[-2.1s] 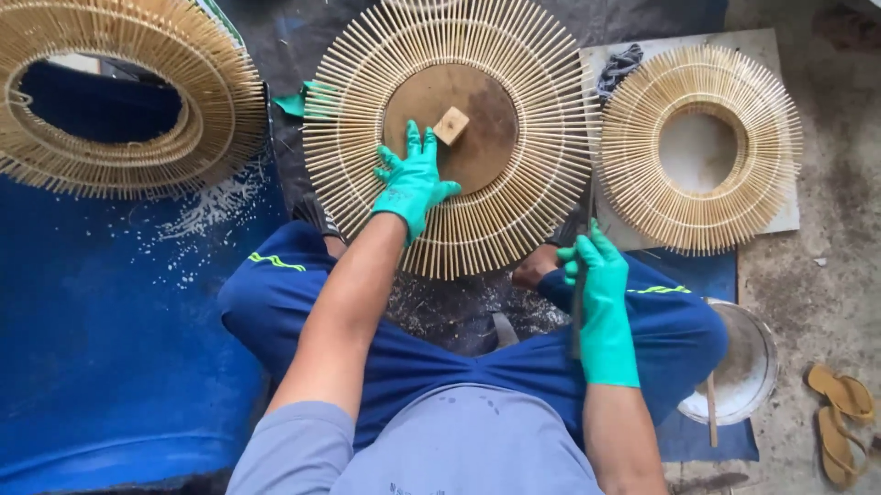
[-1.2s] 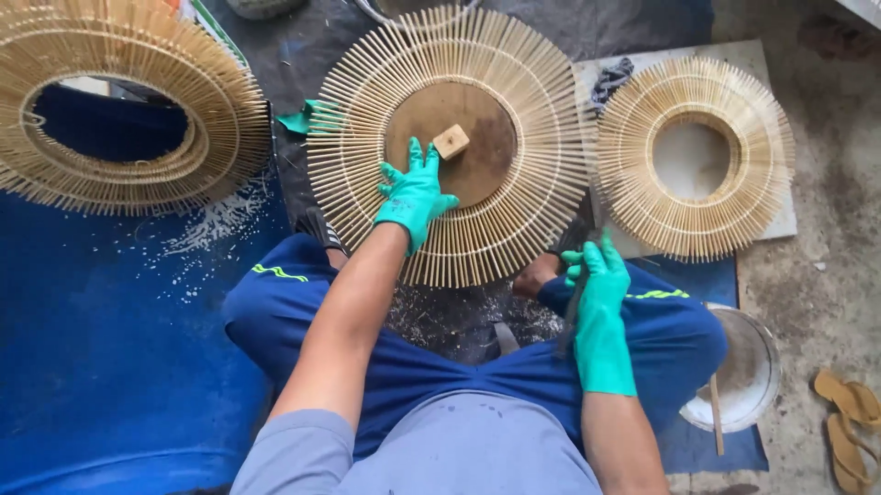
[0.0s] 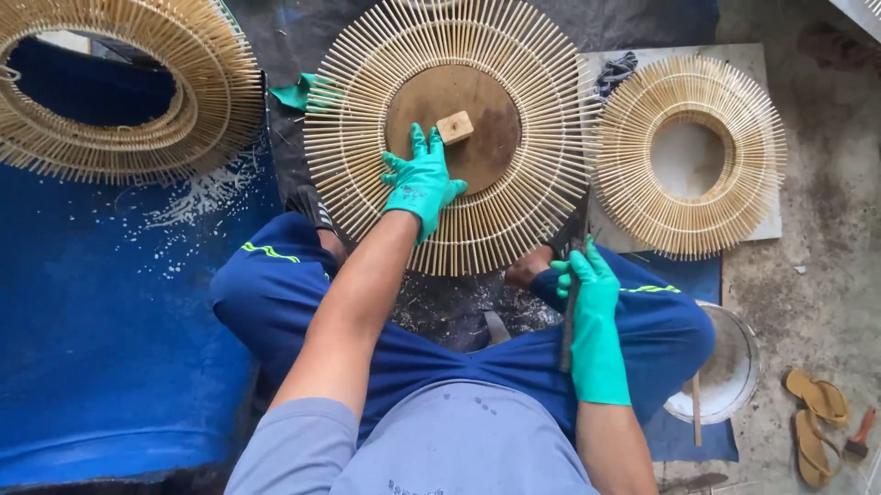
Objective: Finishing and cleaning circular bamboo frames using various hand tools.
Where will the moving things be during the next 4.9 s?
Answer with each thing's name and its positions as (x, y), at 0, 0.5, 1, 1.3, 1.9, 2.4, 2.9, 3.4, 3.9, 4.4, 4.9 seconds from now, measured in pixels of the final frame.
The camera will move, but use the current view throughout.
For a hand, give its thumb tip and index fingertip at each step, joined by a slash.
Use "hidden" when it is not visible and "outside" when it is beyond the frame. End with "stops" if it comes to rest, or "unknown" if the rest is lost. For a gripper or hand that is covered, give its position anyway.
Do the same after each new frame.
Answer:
left hand: (466, 187)/(432, 125) (463, 188)/(430, 130) (468, 191)/(429, 133) (462, 193)/(433, 132) (469, 192)/(432, 135) (468, 189)/(432, 139) (470, 194)/(436, 137) (476, 195)/(435, 141) stops
right hand: (575, 254)/(579, 240) (574, 252)/(582, 238) (577, 251)/(585, 236) (588, 248)/(598, 232) (586, 248)/(599, 230) (580, 246)/(586, 231) (585, 247)/(594, 231) (583, 245)/(591, 231) (582, 265)/(585, 250) (578, 259)/(582, 246) (575, 252)/(583, 238)

